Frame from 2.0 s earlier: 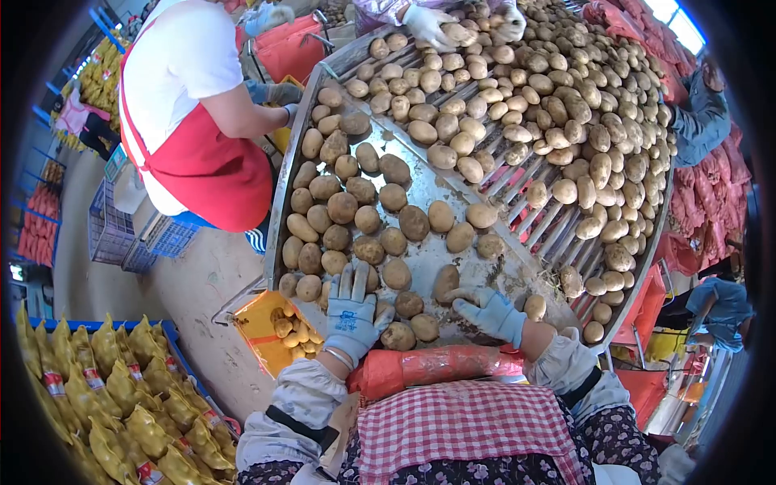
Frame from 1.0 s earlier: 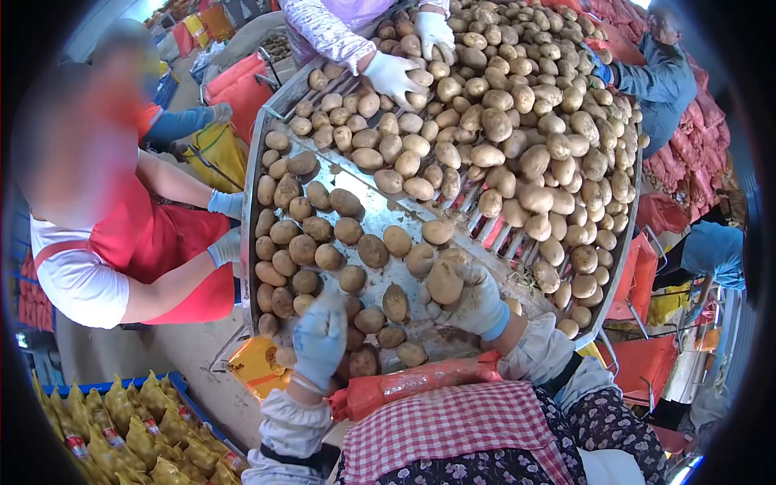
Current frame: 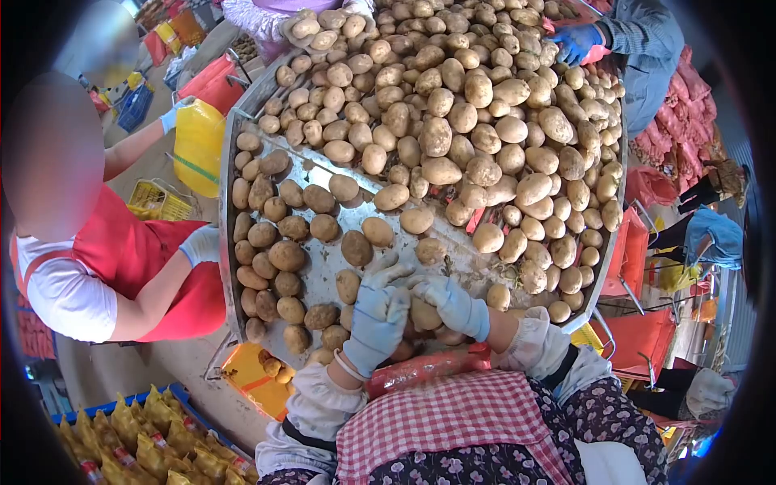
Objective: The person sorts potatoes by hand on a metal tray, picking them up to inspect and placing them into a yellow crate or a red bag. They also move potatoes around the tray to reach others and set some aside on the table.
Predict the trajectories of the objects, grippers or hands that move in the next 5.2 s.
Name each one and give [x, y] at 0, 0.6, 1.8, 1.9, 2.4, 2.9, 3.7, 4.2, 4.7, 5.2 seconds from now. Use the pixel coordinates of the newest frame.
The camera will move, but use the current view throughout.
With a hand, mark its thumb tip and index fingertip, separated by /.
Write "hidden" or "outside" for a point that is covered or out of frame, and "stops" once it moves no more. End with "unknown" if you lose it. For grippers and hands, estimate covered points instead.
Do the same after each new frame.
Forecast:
plump tan potato: [426, 312] [429, 331] [429, 331] [429, 331] [429, 331] [429, 331] [429, 331] [429, 331] [429, 331] hidden
small round muddy potato: hidden hidden [431, 306] [446, 290] [459, 282] [475, 240] [510, 262] [534, 278] [537, 294] [547, 325]
round tan potato: hidden hidden hidden hidden hidden hidden hidden [486, 170] [466, 216] [543, 292]
left hand: [415, 300]/[410, 285] [195, 429]/[191, 413] [392, 314]/[377, 277] [370, 324]/[357, 292] [384, 221]/[371, 190] [396, 263]/[393, 238] [340, 283]/[337, 261] [479, 213]/[492, 190] [452, 197]/[466, 194] [472, 302]/[475, 263]
right hand: [416, 291]/[401, 292] [432, 266]/[423, 248] [442, 294]/[415, 291] [455, 274]/[423, 282] [470, 262]/[444, 263] [476, 245]/[479, 240] [502, 237]/[500, 225] [545, 250]/[525, 235] [549, 266]/[530, 245] [569, 279]/[532, 287]

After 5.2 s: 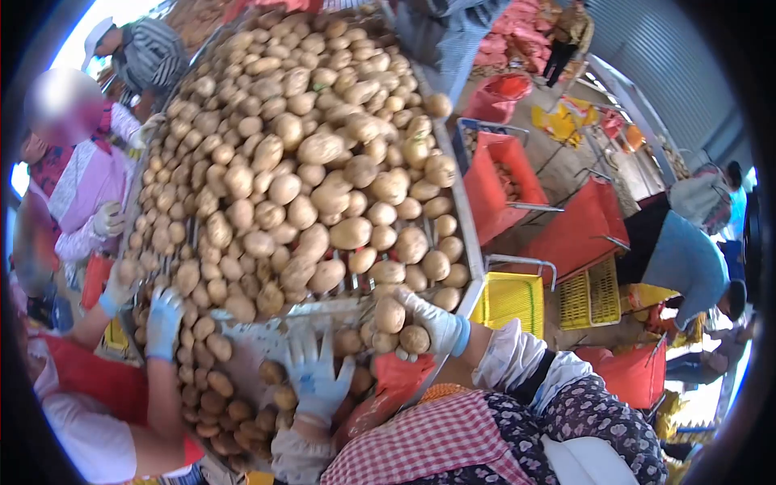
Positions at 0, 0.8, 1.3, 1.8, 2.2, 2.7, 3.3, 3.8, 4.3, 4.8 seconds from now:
long green-tinged potato: [416, 143] [416, 143] [416, 143] [418, 142] [418, 181] [372, 238] [352, 336] [352, 351] [358, 331] hidden
left hand: [344, 358]/[321, 327] [329, 369]/[303, 344] [271, 387]/[243, 364] [329, 238]/[313, 201] [318, 285]/[313, 253] [352, 321]/[329, 290] [318, 331]/[326, 322] [320, 340]/[341, 331] [327, 322]/[335, 308] [291, 354]/[269, 334]
right hand: [404, 286]/[377, 316] [536, 193]/[528, 196] [391, 248]/[396, 213] [414, 155]/[434, 126] [407, 190]/[416, 167] [358, 261]/[367, 214] [334, 340]/[344, 323] [423, 219]/[426, 233] [357, 343]/[345, 310] [404, 267]/[404, 233]

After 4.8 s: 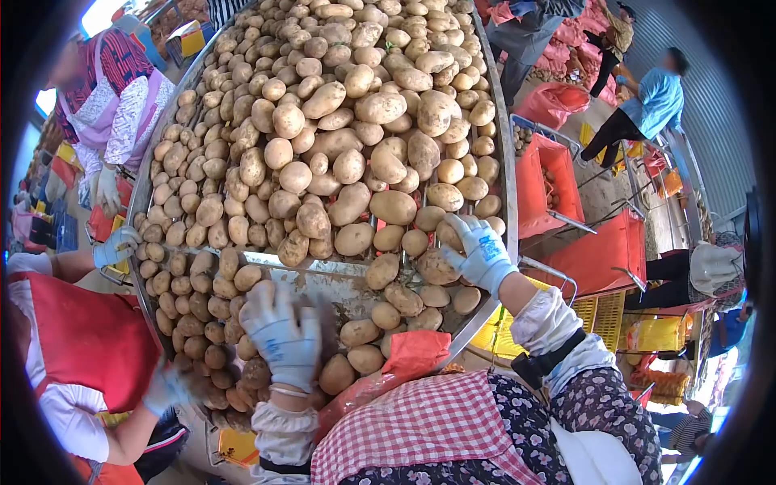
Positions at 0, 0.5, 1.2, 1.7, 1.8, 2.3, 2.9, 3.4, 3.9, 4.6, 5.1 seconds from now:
large muddy pinkish potato: [439, 266] [432, 268] [419, 276] [341, 325] [345, 324] [304, 313] [299, 308] [330, 305] [483, 289] hidden hidden
large smooth round potato: [337, 373] [340, 364] [343, 350] [343, 370] [350, 368] [322, 359] [320, 351] [356, 348] [478, 339] hidden hidden
large oval tan potato: [393, 207] [393, 207] [393, 207] [393, 207] [393, 207] [389, 207] [379, 207] [388, 315] [516, 318] hidden hidden
large mud-speckled potato: [423, 154] [423, 154] [423, 154] [423, 154] [423, 154] [423, 154] [423, 154] [423, 154] [423, 154] [423, 154] [464, 210]
large long pinkish potato: [349, 202] [349, 202] [349, 202] [349, 202] [349, 202] [349, 202] [349, 202] [349, 202] [349, 202] [349, 202] [351, 223]
left hand: [307, 313]/[288, 287] [355, 313]/[345, 282] [319, 325]/[348, 314] [309, 336]/[344, 318] [320, 334]/[342, 312] [262, 327]/[328, 311] [259, 320]/[313, 299] [316, 328]/[350, 296] [476, 297]/[498, 293] [365, 328]/[355, 312] [370, 208]/[335, 186]
right hand: [444, 247]/[452, 213] [469, 247]/[440, 229] [441, 250]/[407, 258] [347, 338]/[331, 302] [333, 342]/[321, 306] [384, 223]/[401, 193] [360, 226]/[382, 205] [464, 291]/[391, 276] [549, 319]/[528, 289] [444, 219]/[432, 191] [487, 191]/[449, 187]

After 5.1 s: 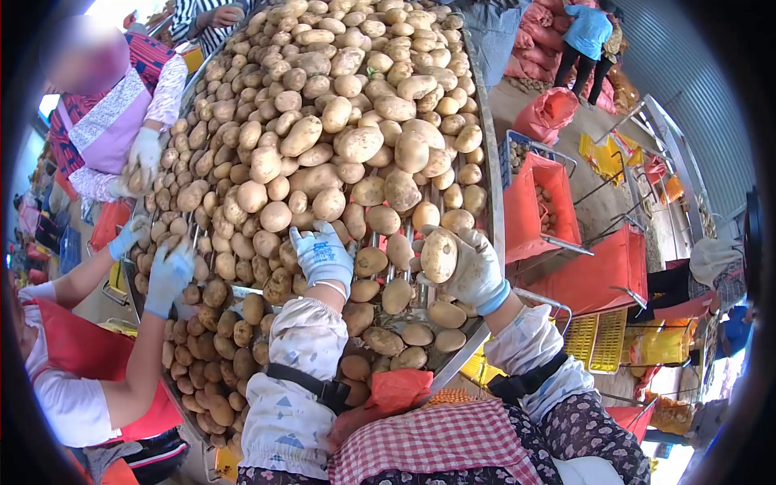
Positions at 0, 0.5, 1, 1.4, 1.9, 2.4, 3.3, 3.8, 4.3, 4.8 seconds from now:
large mud-speckled potato: [439, 255] [405, 313] [413, 362] [518, 361] hidden hidden hidden hidden hidden hidden
large long pinkish potato: [328, 265] [327, 297] [385, 325] [508, 327] hidden hidden hidden hidden hidden hidden
round pale potato: hidden hidden hidden hidden hidden [258, 257] [258, 257] [233, 304] [227, 316] [331, 351]
oval pale potato: hidden hidden hidden hidden hidden hidden hidden [299, 222] [309, 252] [390, 295]
round tan potato: hidden hidden hidden hidden hidden hidden [331, 252] [335, 270] [339, 292] [398, 350]
left hand: [351, 246]/[316, 224] [295, 282]/[343, 273] [357, 302]/[376, 293] [304, 325]/[286, 301] [345, 301]/[329, 273] [356, 348]/[353, 320] [288, 235]/[266, 204] [247, 292]/[248, 278] [223, 304]/[248, 288] [318, 362]/[285, 324]
right hand: [464, 232]/[426, 228] [401, 279]/[373, 283] [390, 337]/[375, 318] [518, 348]/[505, 308] [449, 313]/[449, 289] [425, 326]/[411, 312] [325, 257]/[329, 230] [300, 234]/[312, 205] [327, 236]/[301, 251] [376, 315]/[379, 289]

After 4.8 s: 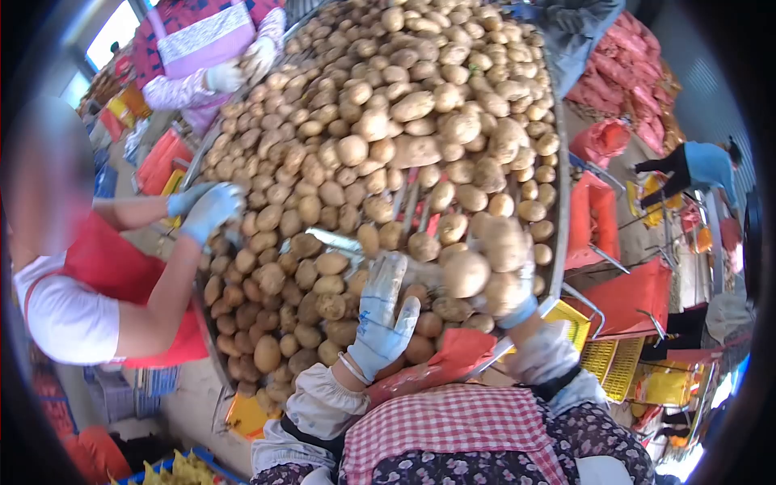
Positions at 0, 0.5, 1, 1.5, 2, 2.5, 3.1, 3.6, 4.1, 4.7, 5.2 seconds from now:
smooth yellowish potato: hidden hidden [251, 364] [293, 387] [338, 355] [271, 340] [271, 340] [271, 340] [271, 340] hidden hidden
left hand: [411, 305]/[390, 261] [364, 338]/[334, 307] [275, 349]/[252, 335] [310, 349]/[328, 335] [299, 389]/[283, 372] [299, 399]/[285, 378] [320, 369]/[296, 342] [310, 373]/[286, 344] [277, 365]/[259, 347] [292, 350]/[274, 330] [307, 373]/[294, 356]
right hand: [491, 257]/[491, 239] [608, 297]/[610, 292] [430, 321]/[423, 296] [331, 343]/[320, 331] [369, 327]/[362, 299] [373, 352]/[377, 334] [382, 332]/[377, 297] [372, 361]/[356, 330] [359, 341]/[354, 322] [381, 312]/[377, 287] [364, 300]/[362, 278]

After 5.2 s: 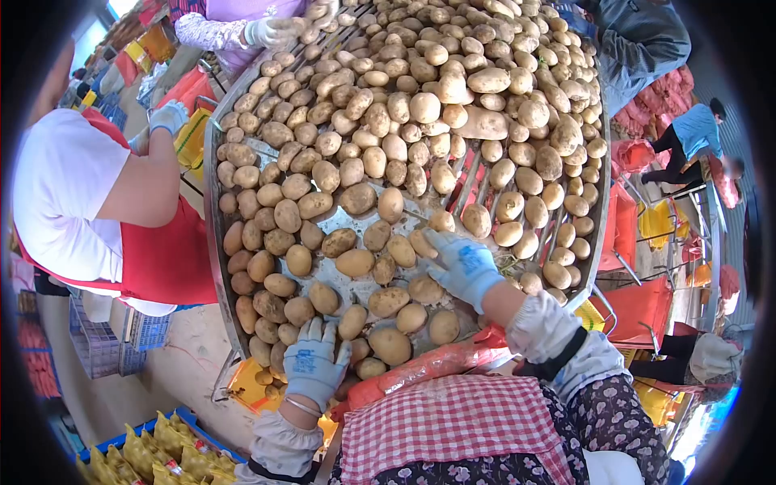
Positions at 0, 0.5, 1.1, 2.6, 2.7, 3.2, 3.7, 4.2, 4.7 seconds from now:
oval mud-streaked potato: [423, 244] [441, 250] [479, 273] [488, 309] [485, 309] [513, 303] [646, 244] hidden hidden
slim tan potato: hidden hidden hidden [421, 260] [424, 260] [529, 280] [657, 242] hidden hidden
left hand: [349, 341]/[334, 321] [399, 273]/[390, 231] [380, 283]/[372, 255] [422, 264]/[412, 256] [425, 257]/[417, 256] [414, 345]/[408, 302] [487, 288]/[485, 245] [401, 304]/[372, 263] [367, 278]/[349, 244]
right hand: [427, 265]/[425, 241] [445, 244]/[427, 233] [474, 275]/[464, 254] [503, 294]/[476, 278] [506, 291]/[472, 278] [546, 261]/[509, 257] [667, 236]/[658, 232] [522, 267]/[528, 231] [455, 267]/[463, 227]

